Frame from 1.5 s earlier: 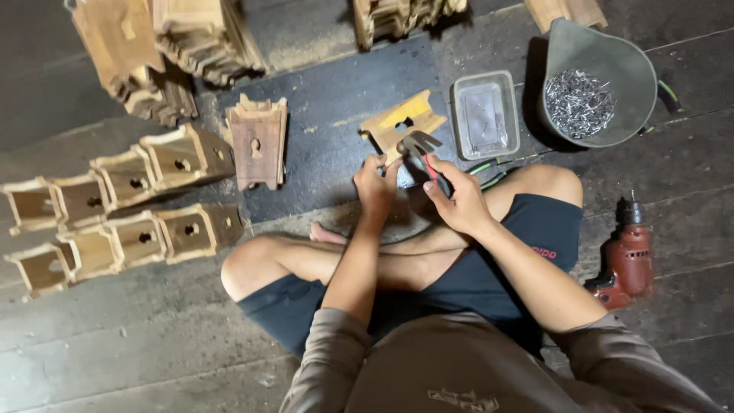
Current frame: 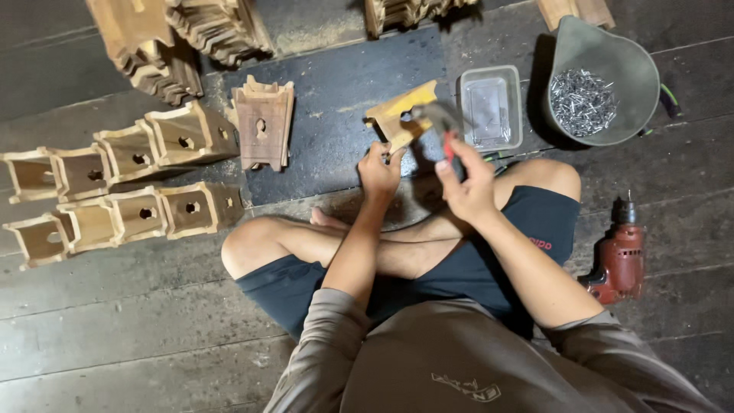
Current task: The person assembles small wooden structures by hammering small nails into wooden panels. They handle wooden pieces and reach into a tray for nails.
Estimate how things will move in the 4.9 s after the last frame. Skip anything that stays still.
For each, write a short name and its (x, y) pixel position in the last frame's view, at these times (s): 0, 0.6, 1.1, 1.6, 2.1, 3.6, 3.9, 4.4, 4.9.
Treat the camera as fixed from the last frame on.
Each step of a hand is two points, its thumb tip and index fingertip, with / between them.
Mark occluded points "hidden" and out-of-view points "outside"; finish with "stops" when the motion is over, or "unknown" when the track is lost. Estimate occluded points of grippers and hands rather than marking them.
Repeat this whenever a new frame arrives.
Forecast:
claw hammer with red and black handle: (447, 135) (427, 148) (444, 152) (451, 174) (435, 207) (436, 198) stops
stack of plain wooden panels: (390, 14) (390, 14) (390, 14) (390, 14) outside outside outside outside outside
stack of yellowish wooden panels: (459, 5) (459, 5) (459, 5) (459, 5) (459, 5) outside outside outside outside
left hand: (404, 149)/(388, 148) (403, 150)/(388, 151) (401, 149)/(387, 148) (388, 158)/(381, 151) outside outside outside (420, 39)/outside (413, 33)/outside
right hand: (445, 159)/(450, 136) (428, 168)/(428, 146) (438, 177)/(443, 163) (449, 193)/(451, 169) (441, 216)/(441, 199) outside outside outside outside

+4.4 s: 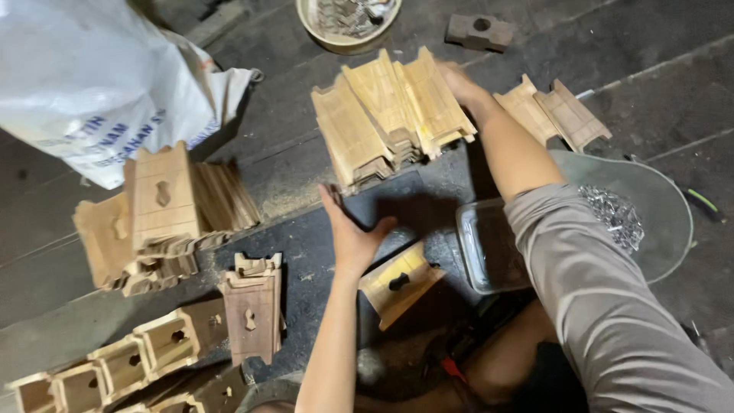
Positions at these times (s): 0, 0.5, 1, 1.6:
stack of plain wooden panels: (352, 135) (350, 134) (354, 134) (355, 120)
stack of yellowish wooden panels: (436, 102) (431, 103) (444, 117) (435, 108)
left hand: (394, 217)/(317, 187) (387, 203)/(336, 163) (389, 201)/(320, 177) (357, 138)/(314, 121)
right hand: (424, 53)/(420, 76) (418, 49)/(416, 63) (461, 52)/(440, 54) (499, 105)/(493, 106)

